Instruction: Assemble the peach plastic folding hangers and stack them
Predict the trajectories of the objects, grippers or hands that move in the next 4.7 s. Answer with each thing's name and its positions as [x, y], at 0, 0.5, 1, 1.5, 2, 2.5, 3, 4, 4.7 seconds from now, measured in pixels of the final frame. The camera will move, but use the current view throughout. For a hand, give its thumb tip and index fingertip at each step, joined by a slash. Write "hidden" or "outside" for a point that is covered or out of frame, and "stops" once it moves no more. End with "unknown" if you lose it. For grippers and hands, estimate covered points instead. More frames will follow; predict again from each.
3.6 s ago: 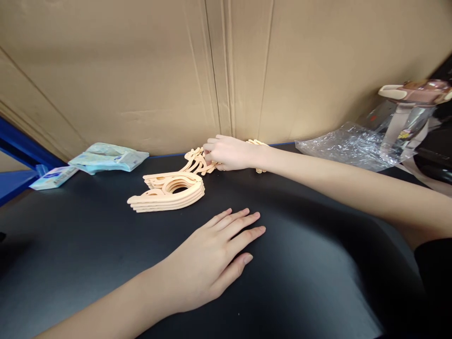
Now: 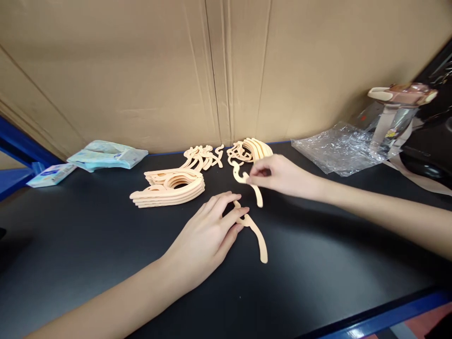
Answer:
peach notched hanger end piece: [249, 182] [261, 219] [258, 227] stops
peach hanger hook: hidden hidden hidden hidden hidden hidden [240, 145] [269, 224] [269, 224]
left hand: [241, 224]/[250, 211] [242, 220]/[251, 203] [242, 222]/[250, 212] [239, 220]/[250, 204] [238, 222]/[250, 205] [238, 221]/[250, 205] [238, 221]/[249, 205] [236, 217]/[244, 202] [237, 217]/[244, 203]
right hand: [246, 178]/[253, 184] [259, 216]/[268, 218] [261, 227]/[265, 228] [259, 198]/[263, 201] [243, 156]/[245, 158] [245, 155]/[243, 157] [244, 144]/[244, 149] [265, 205]/[273, 204] [276, 162]/[274, 158]

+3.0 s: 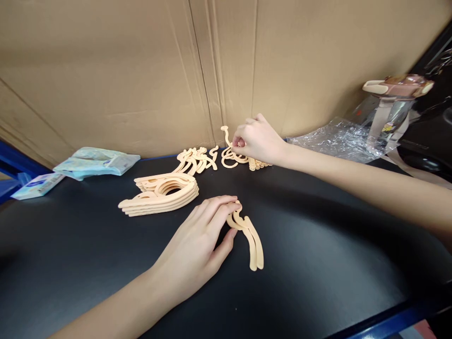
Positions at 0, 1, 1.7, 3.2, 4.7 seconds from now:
peach notched hanger end piece: [248, 234] [251, 249] stops
peach notched hanger end piece: [254, 230] [262, 248] stops
peach hanger hook: [233, 147] [264, 231] stops
peach curved hanger arm: hidden hidden hidden [287, 156] [243, 197]
peach curved hanger arm: hidden hidden hidden [287, 152] [244, 191]
left hand: [232, 227]/[244, 209] [231, 223]/[238, 207] [231, 223]/[239, 208] [241, 239]/[252, 214] [226, 218]/[239, 200]
right hand: [237, 145]/[238, 150] [261, 209]/[270, 207] [272, 163]/[270, 158] [287, 160]/[297, 166] [264, 201]/[252, 200]

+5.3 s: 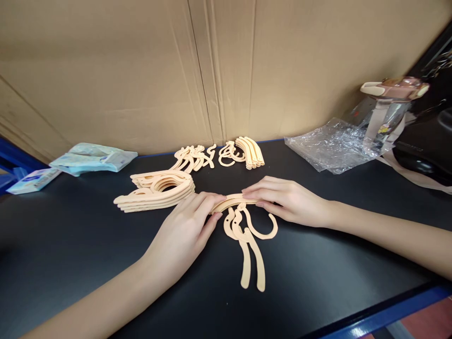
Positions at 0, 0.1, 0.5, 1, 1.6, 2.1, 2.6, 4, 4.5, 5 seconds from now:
peach hanger hook: [258, 232] [258, 232] [258, 232] [258, 232] [261, 235] [266, 243] [270, 252] [255, 187] [262, 182] [257, 180]
peach curved hanger arm: [237, 202] [237, 201] [239, 198] [239, 199] [238, 202] [239, 202] [240, 203] [248, 242] [218, 266] [222, 259]
left hand: [220, 211]/[226, 204] [218, 210]/[225, 205] [217, 209]/[224, 202] [219, 212]/[225, 200] [220, 210]/[225, 203] [221, 213]/[228, 200] [221, 214]/[224, 206] [215, 221]/[240, 209] [212, 222]/[235, 215] [226, 235]/[241, 235]
right hand: [258, 204]/[243, 200] [258, 205]/[243, 202] [256, 199]/[249, 193] [255, 198]/[253, 195] [262, 225]/[250, 227] [260, 223]/[256, 226] [260, 220]/[258, 220] [258, 201]/[260, 207] [261, 197]/[247, 180] [258, 201]/[248, 198]

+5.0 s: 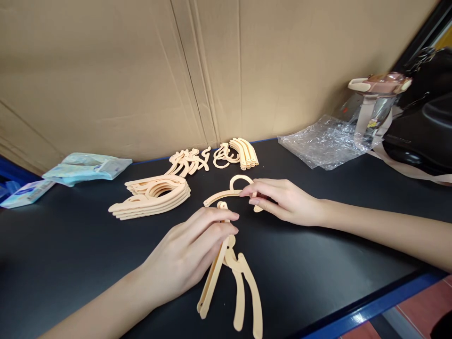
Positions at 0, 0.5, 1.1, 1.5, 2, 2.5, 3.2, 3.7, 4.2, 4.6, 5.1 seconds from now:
peach hanger hook: [248, 182] [249, 183] [248, 184] [243, 182] [243, 182] [247, 188] [248, 185] [241, 188] [238, 193] [240, 195] [242, 197]
peach curved hanger arm: [217, 261] [218, 237] [224, 239] [225, 243] [218, 226] [212, 229] [198, 222] [203, 220] [204, 224] [208, 225] [209, 223]
left hand: [221, 237]/[235, 237] [225, 234]/[236, 213] [222, 234]/[227, 221] [227, 245]/[228, 224] [223, 227]/[228, 214] [220, 227]/[222, 229] [226, 225]/[228, 212] [229, 229]/[236, 216] [233, 233]/[235, 221] [234, 237]/[236, 228] [236, 237]/[236, 230]
right hand: [252, 202]/[242, 199] [250, 218]/[241, 195] [250, 213]/[258, 213] [250, 211]/[244, 210] [251, 208]/[239, 210] [251, 208]/[239, 208] [251, 210]/[243, 210] [248, 220]/[238, 209] [249, 223]/[240, 210] [250, 228]/[245, 221] [244, 232]/[243, 228]

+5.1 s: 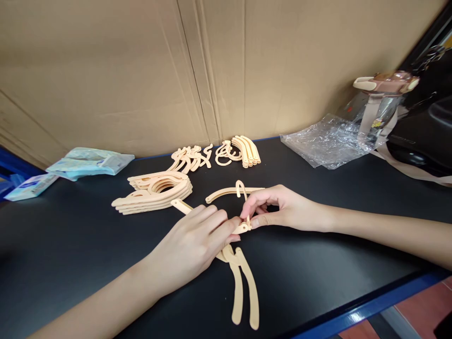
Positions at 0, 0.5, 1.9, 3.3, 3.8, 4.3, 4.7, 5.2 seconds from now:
peach hanger hook: [244, 194] [246, 190] [252, 190] [257, 193] [259, 194] [259, 180] [248, 168] [237, 166]
peach curved hanger arm: [210, 219] [207, 219] [211, 214] [201, 212] [198, 217] [206, 213] [217, 213] [213, 211]
left hand: [238, 233]/[238, 226] [234, 227]/[236, 218] [234, 227]/[239, 219] [230, 219]/[232, 211] [229, 219]/[231, 213] [225, 216]/[231, 204] [224, 215]/[229, 203] [221, 212]/[223, 201]
right hand: [246, 228]/[244, 224] [242, 219]/[243, 219] [250, 209]/[242, 193] [243, 216]/[239, 211] [245, 212]/[242, 216] [248, 194]/[249, 199] [254, 192]/[246, 191] [257, 188]/[251, 194]

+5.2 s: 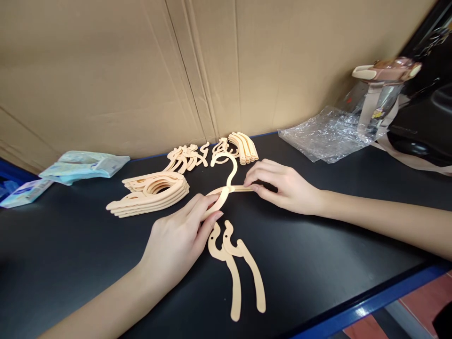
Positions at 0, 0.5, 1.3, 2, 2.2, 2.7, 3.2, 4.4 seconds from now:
peach hanger hook: [232, 164] [230, 163] [231, 162] [204, 274] [186, 243] [191, 192] [216, 174] [241, 186]
peach curved hanger arm: [209, 211] [208, 211] [207, 212] [202, 219] [202, 225] [188, 228] [182, 227] [193, 225]
peach curved hanger arm: [235, 189] [239, 191] [253, 184] [250, 198] [251, 198] [251, 198] [249, 207] [250, 214]
left hand: [217, 212]/[219, 200] [216, 210]/[217, 202] [214, 210]/[215, 200] [217, 218]/[214, 207] [221, 216]/[213, 228] [216, 218]/[220, 220] [212, 214]/[219, 212] [226, 219]/[228, 238]
right hand: [254, 186]/[248, 192] [247, 197]/[243, 191] [263, 187]/[249, 185] [248, 206]/[256, 198] [248, 208]/[250, 200] [249, 203]/[249, 199] [248, 214]/[247, 210] [247, 221]/[250, 210]

